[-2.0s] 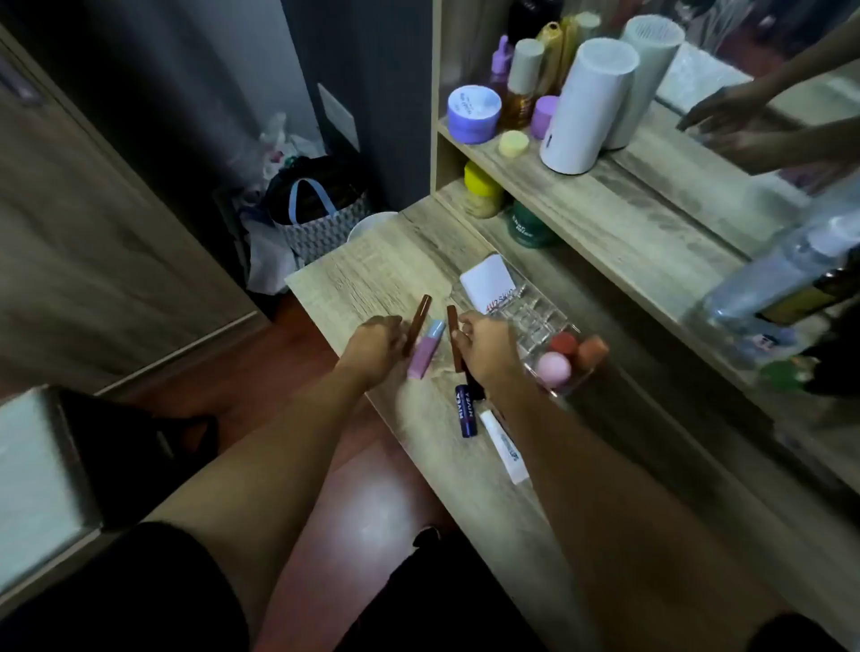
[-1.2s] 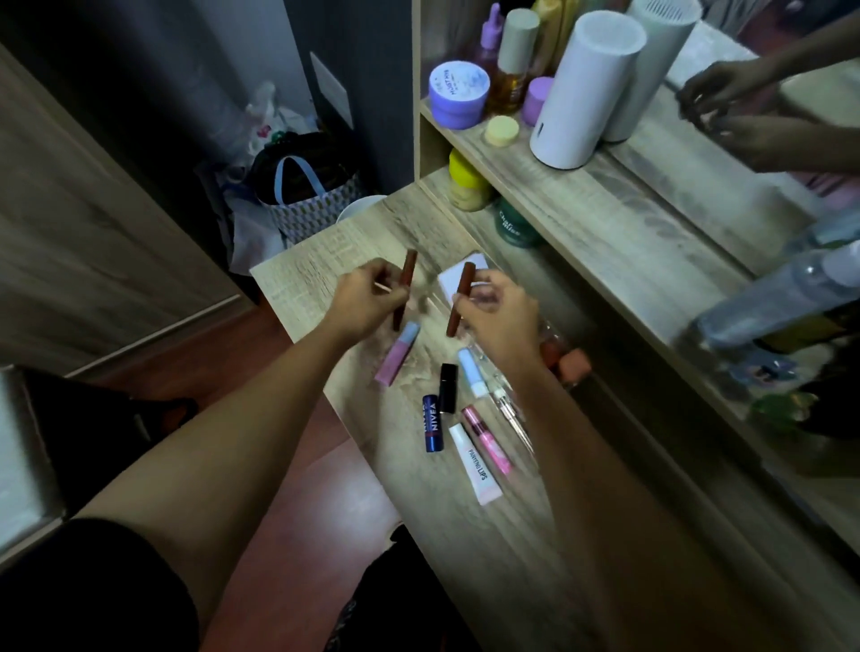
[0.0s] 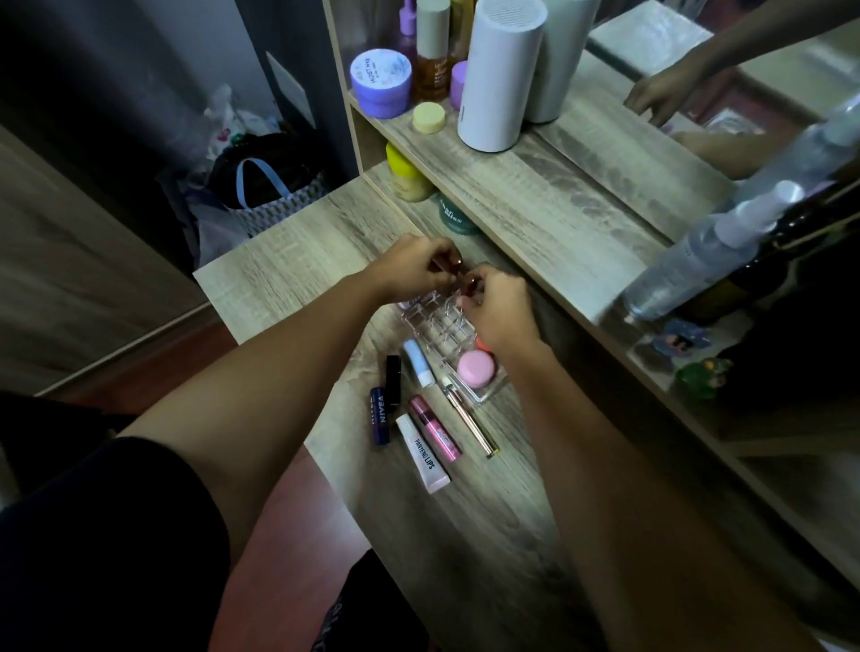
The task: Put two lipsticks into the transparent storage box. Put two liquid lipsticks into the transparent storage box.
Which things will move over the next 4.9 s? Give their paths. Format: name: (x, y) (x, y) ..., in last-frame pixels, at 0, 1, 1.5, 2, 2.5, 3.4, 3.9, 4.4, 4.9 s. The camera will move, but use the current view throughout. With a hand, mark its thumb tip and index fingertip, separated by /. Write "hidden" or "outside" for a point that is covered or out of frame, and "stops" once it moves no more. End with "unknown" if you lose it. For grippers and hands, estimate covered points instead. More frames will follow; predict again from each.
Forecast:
pink liquid lipstick with blue cap: (343, 349) (343, 349) (348, 341) (351, 338) (366, 296) (428, 288) stops
gold liquid lipstick with silver cap: (469, 418) (469, 418) (457, 402) (444, 384) (477, 336) (493, 297) (483, 293) stops
left hand: (446, 280)/(451, 268) (387, 293)/(396, 258) (353, 361)/(346, 353) (351, 350)/(337, 345) (379, 329)/(364, 291) (434, 308)/(419, 290) (430, 306)/(419, 290) (438, 304)/(423, 288) (418, 312)/(405, 284)
right hand: (462, 301)/(463, 284) (439, 316)/(450, 285) (456, 421)/(451, 389) (467, 413)/(454, 384) (469, 363)/(485, 313) (488, 312)/(495, 296) (476, 308)/(488, 288) (476, 312)/(488, 290) (477, 323)/(498, 294)

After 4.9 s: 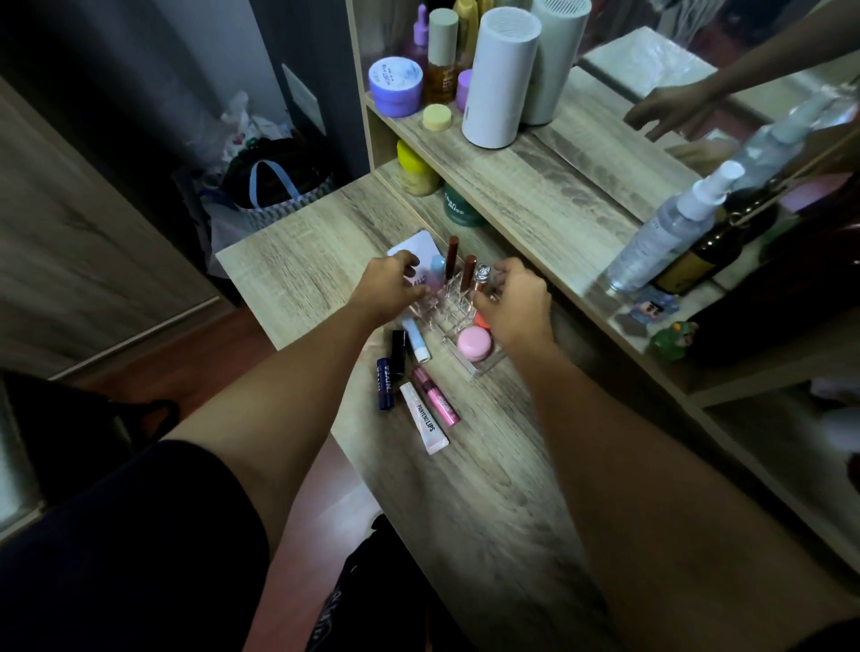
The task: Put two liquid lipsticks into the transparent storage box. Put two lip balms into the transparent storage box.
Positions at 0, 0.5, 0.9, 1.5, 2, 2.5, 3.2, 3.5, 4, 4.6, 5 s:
pale pink squeeze tube: (425, 418) (425, 418) (436, 426) (410, 372) (427, 281) (445, 287) stops
bright pink liquid lipstick: (437, 397) (437, 397) (437, 394) (468, 386) (473, 298) (470, 291) (466, 308) (466, 307) (466, 300) stops
left hand: (423, 290)/(411, 266) (403, 381)/(411, 376) (409, 417)/(432, 403) (403, 381)/(410, 362) (426, 283)/(424, 271) (441, 282)/(445, 273) (449, 279)/(452, 272) (445, 279)/(447, 265) (378, 360)/(365, 360) (386, 383)/(381, 363) (378, 377)/(363, 361)
right hand: (477, 299)/(496, 274) (443, 397)/(448, 388) (441, 408)/(443, 405) (457, 405)/(463, 390) (463, 303)/(468, 304) (459, 304)/(464, 298) (451, 315)/(462, 304) (451, 315)/(469, 301) (423, 352)/(423, 343) (427, 360)/(432, 345) (424, 356)/(432, 337)

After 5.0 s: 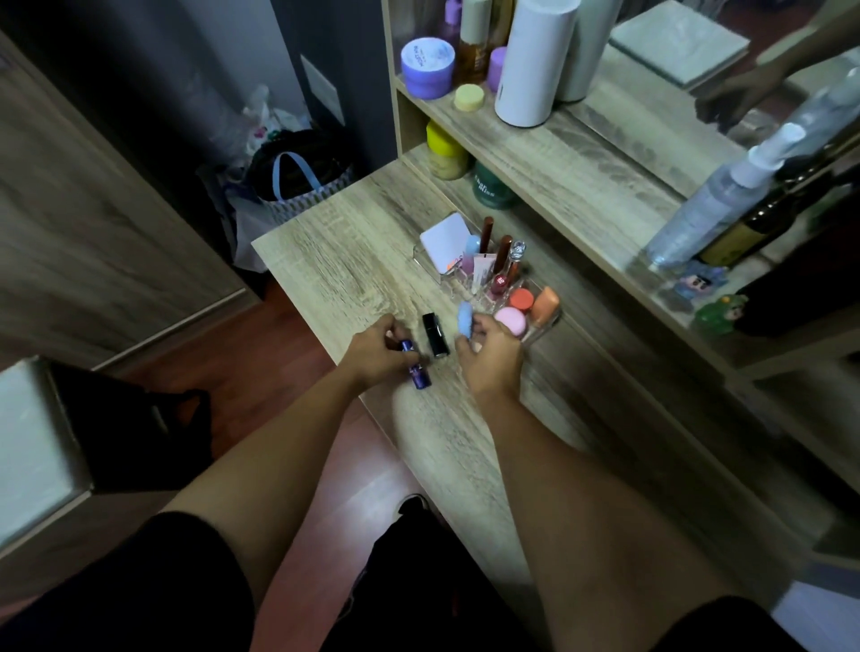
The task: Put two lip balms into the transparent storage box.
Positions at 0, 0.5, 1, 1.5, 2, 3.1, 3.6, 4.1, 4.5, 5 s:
navy Nivea lip balm: (414, 364) (443, 260) (451, 265) stops
light blue lip balm: (465, 321) (474, 279) stops
black lipstick: (435, 335) (435, 335) (435, 335) (435, 335) (435, 335) (431, 304) (464, 295) (479, 295) stops
left hand: (416, 355)/(401, 340) (440, 260)/(437, 241) (445, 274)/(453, 257) (447, 276)/(456, 257) (422, 306)/(421, 304) (422, 300)/(430, 296) (458, 298)/(470, 277) (476, 300)/(486, 280) (473, 298)/(480, 285) (476, 295)/(488, 284)
right hand: (461, 334)/(468, 315) (464, 297)/(477, 279) (462, 292)/(474, 279) (463, 297)/(475, 287) (454, 354)/(457, 333) (448, 380)/(453, 344) stops

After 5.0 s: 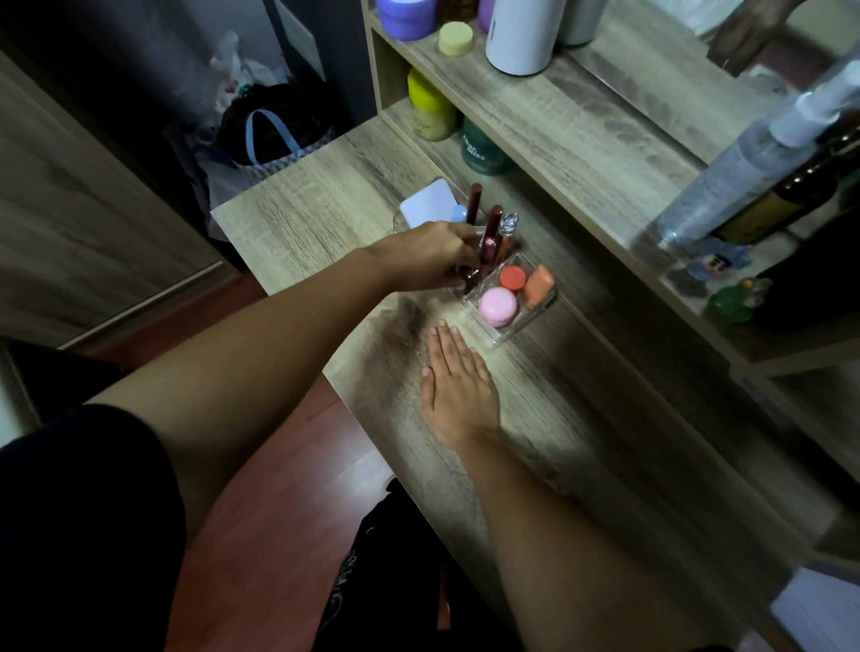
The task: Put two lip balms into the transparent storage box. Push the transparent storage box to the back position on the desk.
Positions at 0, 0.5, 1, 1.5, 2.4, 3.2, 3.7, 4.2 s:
slim brown lipstick: (473, 203) (473, 203) (473, 203) (473, 203) (485, 220) (582, 317) (652, 381) (691, 408)
slim brown lipstick: (492, 222) (492, 222) (492, 222) (492, 222) (505, 239) (605, 338) (680, 406) (718, 435)
pink liquid lipstick with blue cap: (458, 214) (458, 214) (458, 214) (458, 214) (470, 237) (573, 344) (648, 412) (688, 441)
gold liquid lipstick with silver cap: (507, 231) (507, 231) (507, 231) (507, 231) (520, 250) (623, 355) (703, 424) (744, 456)
pale pink squeeze tube: (471, 238) (471, 238) (471, 238) (471, 238) (480, 256) (579, 358) (650, 424) (688, 453)
bright pink liquid lipstick: (486, 251) (486, 251) (486, 251) (486, 251) (497, 271) (589, 362) (656, 425) (692, 453)
navy Nivea lip balm: (437, 245) (437, 245) (437, 245) (437, 245) (450, 262) (545, 366) (613, 431) (650, 458)
light blue lip balm: (455, 260) (455, 260) (455, 260) (455, 260) (464, 279) (558, 381) (626, 447) (662, 474)
black lipstick: (470, 278) (468, 278) (468, 278) (468, 278) (478, 292) (563, 388) (627, 449) (661, 476)
transparent storage box: (476, 262) (476, 262) (476, 262) (471, 259) (481, 275) (570, 368) (633, 429) (664, 454)
left hand: (461, 276)/(474, 263) (454, 268)/(470, 256) (398, 247)/(392, 232) (386, 246)/(383, 211) (397, 260)/(415, 231) (468, 348)/(489, 306) (520, 395)/(542, 356) (547, 418)/(571, 375)
right hand: (430, 369)/(437, 330) (428, 367)/(436, 326) (448, 353)/(496, 335) (459, 318)/(533, 321) (479, 338)/(557, 327) (575, 454)/(657, 430) (642, 518)/(727, 498) (676, 541)/(768, 528)

